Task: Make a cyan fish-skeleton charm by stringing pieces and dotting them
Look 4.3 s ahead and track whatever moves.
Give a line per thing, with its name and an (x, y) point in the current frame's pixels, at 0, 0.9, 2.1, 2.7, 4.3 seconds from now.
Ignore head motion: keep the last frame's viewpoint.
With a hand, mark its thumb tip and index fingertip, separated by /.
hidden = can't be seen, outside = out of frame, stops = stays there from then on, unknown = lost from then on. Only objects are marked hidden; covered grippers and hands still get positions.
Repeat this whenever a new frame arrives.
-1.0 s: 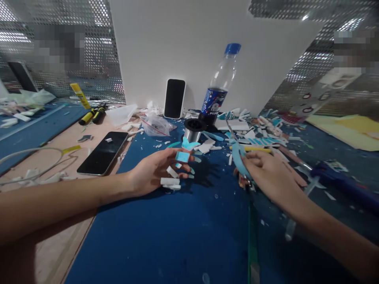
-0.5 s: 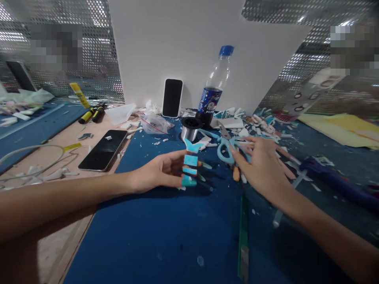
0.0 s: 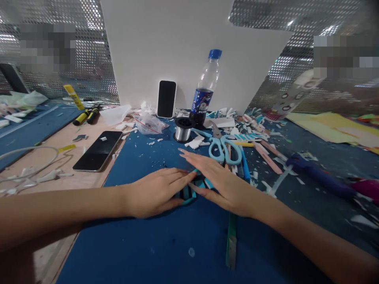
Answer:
cyan fish-skeleton charm: (193, 189) (185, 182) (180, 172) stops
gray marker: hidden hidden (257, 144) (188, 210) (259, 180)
left hand: (184, 202)/(200, 177) (173, 184)/(188, 170) (170, 185)/(175, 166) (183, 212)/(181, 202) (174, 234)/(165, 221)
right hand: (196, 190)/(185, 158) (238, 143)/(241, 137) (242, 155)/(215, 162) (207, 235)/(205, 249) (245, 163)/(231, 184)

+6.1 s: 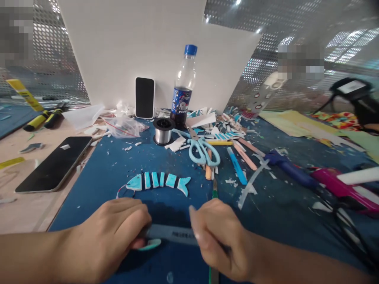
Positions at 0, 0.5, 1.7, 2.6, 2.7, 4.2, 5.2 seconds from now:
gray marker: (176, 234) (209, 153) hidden (226, 158) stops
orange marker: (209, 166) (209, 166) (209, 166) (209, 166) (209, 166) (228, 160) (181, 243)
left hand: (147, 230)/(141, 238) (135, 210)/(138, 176) (149, 219)/(159, 200) (151, 220)/(161, 203) (152, 220)/(161, 203) (150, 219)/(162, 206) (157, 233)/(151, 233)
right hand: (192, 230)/(209, 251) (236, 158)/(231, 175) (234, 153)/(234, 154) (225, 150)/(232, 146) (233, 145)/(241, 141) (225, 162)/(221, 151) outside/(206, 275)

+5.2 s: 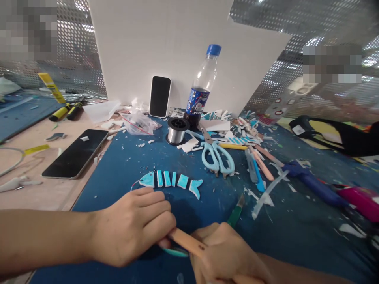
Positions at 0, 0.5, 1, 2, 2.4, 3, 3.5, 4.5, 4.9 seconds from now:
orange marker: (198, 248) (210, 233) (203, 208) (189, 159) (187, 163) (180, 164) (177, 164) (179, 165) (176, 167)
translucent orange-marker cap: hidden (151, 244) (166, 232) (147, 166) (149, 171) stops
green utility knife: (235, 215) (232, 200) (229, 179) stops
left hand: (173, 234)/(164, 233) (146, 246)/(147, 247) (168, 253)/(160, 227) (156, 181)/(143, 175) (159, 189)/(145, 180) (160, 190)/(150, 178) stops
right hand: outside (195, 245)/(215, 255) unknown

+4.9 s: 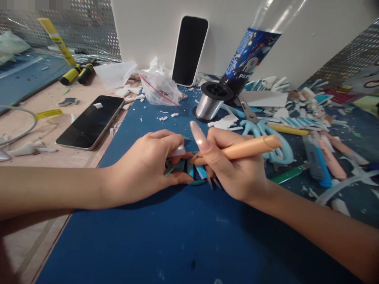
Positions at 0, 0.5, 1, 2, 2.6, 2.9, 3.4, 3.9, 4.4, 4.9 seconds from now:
orange marker: (238, 151) (243, 151) (243, 152) (243, 154) (240, 157) (248, 158) (249, 163) (249, 165) (253, 164) (253, 166)
translucent orange-marker cap: (178, 151) (178, 151) (177, 151) (178, 151) (178, 152) (178, 152) (178, 153) (179, 155) (179, 158) (181, 162)
right hand: (195, 140)/(228, 167) (200, 136)/(228, 168) (199, 141)/(219, 171) (197, 141)/(221, 175) (194, 146)/(224, 175) (199, 142)/(223, 175) (198, 149)/(223, 179) (197, 152)/(218, 182) (201, 152)/(213, 182) (200, 154)/(215, 184)

